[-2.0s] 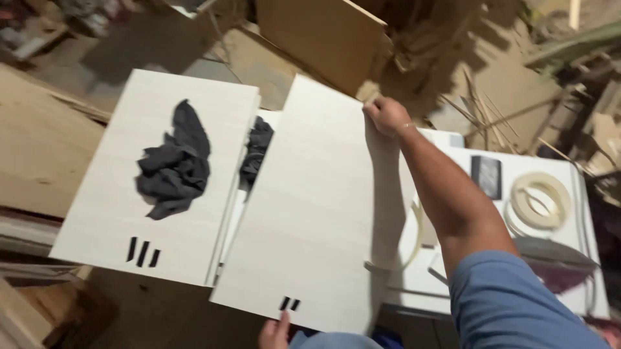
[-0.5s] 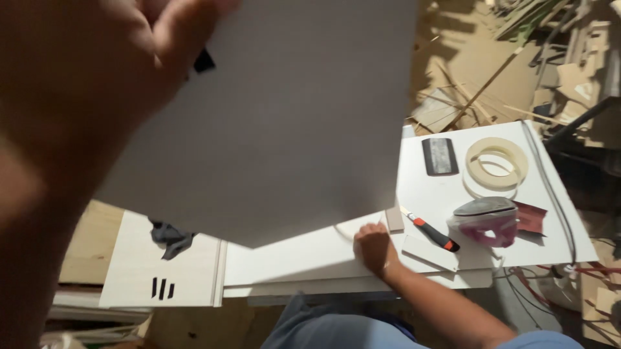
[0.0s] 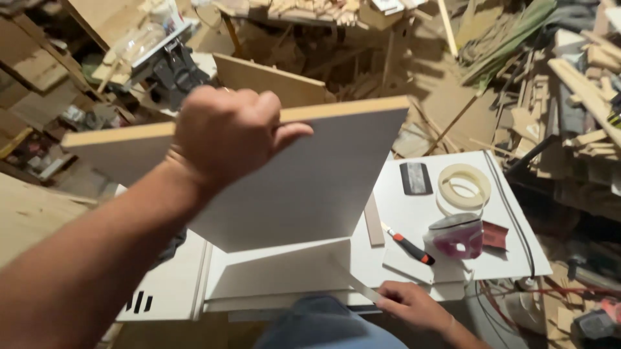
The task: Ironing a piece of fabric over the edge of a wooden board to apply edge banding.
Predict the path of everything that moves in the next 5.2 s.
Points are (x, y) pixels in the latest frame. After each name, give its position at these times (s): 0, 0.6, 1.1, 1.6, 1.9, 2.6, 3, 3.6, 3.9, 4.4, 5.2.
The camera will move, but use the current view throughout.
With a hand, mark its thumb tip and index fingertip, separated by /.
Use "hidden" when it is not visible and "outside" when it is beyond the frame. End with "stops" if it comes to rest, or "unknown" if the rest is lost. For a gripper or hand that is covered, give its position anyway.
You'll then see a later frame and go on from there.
white board with two black marks: (277, 184) (284, 204) (262, 212) (237, 219) (216, 233) (204, 246) (199, 243) (223, 235) (225, 238) (237, 239) (234, 231)
edge banding strip: (369, 293) (381, 296) (369, 270) (362, 254) (369, 216) (95, 189) (138, 165) (198, 171) (223, 166) (252, 134) (251, 119)
left hand: (319, 131)/(256, 134) (318, 152)/(270, 142) (273, 175)/(233, 154) (197, 173)/(183, 153) (135, 176)/(134, 146) (140, 180)/(133, 147) (126, 173)/(116, 167) (125, 145)/(104, 133) (120, 149)/(123, 139) (132, 156)/(138, 139) (115, 131)/(125, 140)

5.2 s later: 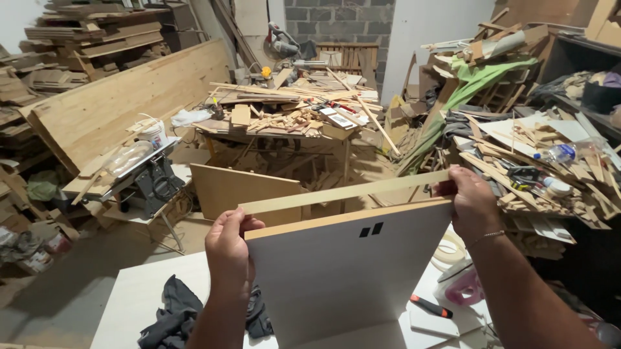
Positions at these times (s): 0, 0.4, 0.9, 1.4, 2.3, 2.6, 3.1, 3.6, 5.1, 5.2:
white board with two black marks: (342, 279) (342, 276) (344, 272) (345, 276) (349, 262) (359, 259) (358, 250) (356, 255) (362, 259) (364, 260)
edge banding strip: (344, 192) (344, 193) (349, 207) (352, 213) (349, 206) (350, 206) (348, 200) (355, 202) stops
left hand: (238, 211)/(246, 217) (240, 214)/(243, 212) (244, 231)/(252, 227) (251, 242)/(254, 239) (250, 235)/(246, 235) (246, 236)/(246, 235) (244, 236)/(254, 227) (257, 230)/(252, 232) (330, 215)/(326, 219) (329, 216)/(326, 219)
right hand: (453, 170)/(446, 173) (449, 171)/(446, 168) (455, 191)/(453, 190) (452, 204)/(449, 197) (442, 195)/(444, 193) (443, 194)/(443, 192) (440, 192)/(428, 186) (396, 203)/(392, 189) (446, 195)/(437, 191) (447, 195)/(437, 192)

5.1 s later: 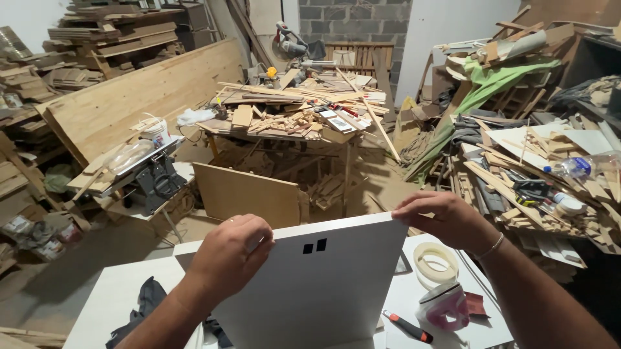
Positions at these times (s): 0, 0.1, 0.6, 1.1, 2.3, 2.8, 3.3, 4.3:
white board with two black marks: (301, 291) (303, 293) (303, 292) (299, 288) (278, 293) (280, 289) (282, 291) (286, 285)
edge banding strip: (301, 230) (302, 230) (300, 230) (298, 224) (286, 228) (314, 226) (317, 231) (323, 228)
dark gray cloth: (144, 308) (144, 308) (144, 308) (144, 308) (144, 308) (144, 338) (135, 318) (178, 334)
left hand: (269, 241)/(265, 244) (269, 242)/(266, 245) (270, 240)/(267, 245) (271, 235)/(267, 239) (196, 249)/(188, 247) (150, 295)/(150, 294) (142, 264)/(137, 273) (145, 348)/outside
right hand: (405, 223)/(395, 218) (406, 223)/(395, 219) (406, 223)/(393, 217) (322, 245)/(323, 223) (307, 242)/(303, 224) (325, 243)/(323, 222) (328, 249)/(324, 226) (334, 258)/(333, 226)

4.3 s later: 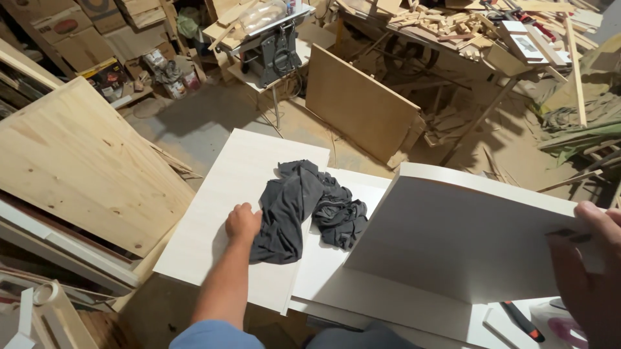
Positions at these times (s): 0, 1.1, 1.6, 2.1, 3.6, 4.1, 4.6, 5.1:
white board with two black marks: (461, 242) hidden (445, 237) (448, 244) hidden hidden (463, 244) (470, 243)
edge banding strip: (558, 205) hidden (533, 209) (539, 209) hidden hidden (556, 210) (561, 209)
dark gray cloth: (286, 211) (259, 199) (264, 196) (264, 196) (263, 209) stops
left hand: (261, 211)/(251, 211) (246, 200)/(238, 191) (251, 199)/(244, 201) (265, 224)/(252, 215) (279, 236)/(280, 240) (286, 234)/(284, 237) (273, 220)/(258, 221) (276, 241)/(259, 230)

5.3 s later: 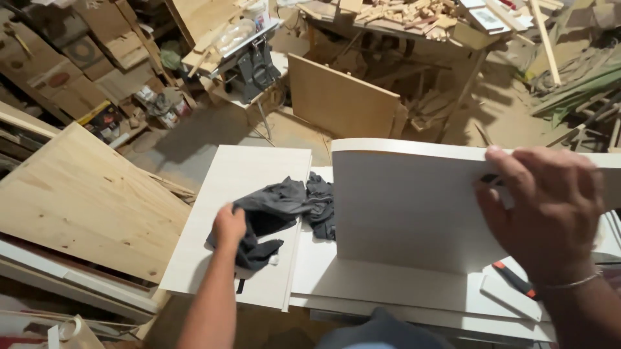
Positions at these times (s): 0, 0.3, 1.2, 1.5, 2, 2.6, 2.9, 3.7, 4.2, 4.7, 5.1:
white board with two black marks: (427, 208) (450, 217) (460, 234) (457, 234) (457, 234) (457, 234) (457, 234) (457, 234) (450, 239) (449, 241) (455, 239)
edge banding strip: (475, 153) (506, 160) (522, 171) (533, 172) (533, 172) (533, 172) (533, 172) (533, 172) (533, 172) hidden hidden
dark gray cloth: (262, 213) (256, 182) (452, 112) (449, 108) (462, 109) (516, 99) (515, 90) (571, 162) (517, 196) (485, 192) (459, 207)
left hand: (238, 210)/(239, 210) (234, 114)/(237, 111) (448, 95)/(442, 88) (449, 97)/(445, 80) (476, 90)/(460, 93) (439, 82)/(446, 72) (436, 78)/(446, 66) (435, 95)/(450, 79) (447, 95)/(462, 80) (311, 109)/(327, 103) (295, 154)/(294, 142)
right hand: (478, 175)/(493, 151) (484, 174)/(496, 155) (486, 199)/(500, 158) (503, 183)/(518, 132) (465, 102)/(462, 86) (545, 62)/(575, 18) outside outside (557, 193)/(601, 134) (561, 192)/(607, 136) (574, 193)/(618, 137)

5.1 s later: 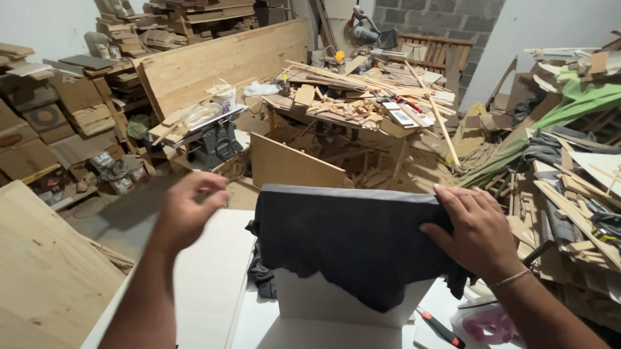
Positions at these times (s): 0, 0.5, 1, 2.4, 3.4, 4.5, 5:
white board with two black marks: (349, 264) (355, 266) (358, 265) (358, 263) (360, 264) (358, 260) (368, 265)
dark gray cloth: (354, 240) (361, 242) (362, 241) (361, 240) (368, 245) stops
left hand: (226, 195)/(227, 187) (266, 197)/(266, 195) (261, 196)/(263, 198) (268, 186)/(264, 190) (370, 204)/(372, 199) (270, 199)/(265, 195) (266, 199)/(266, 197)
right hand: (424, 225)/(437, 186) (478, 214)/(478, 208) (479, 213)/(479, 207) (477, 212)/(478, 208) (440, 208)/(431, 194) (480, 216)/(477, 209) (481, 233)/(476, 232)

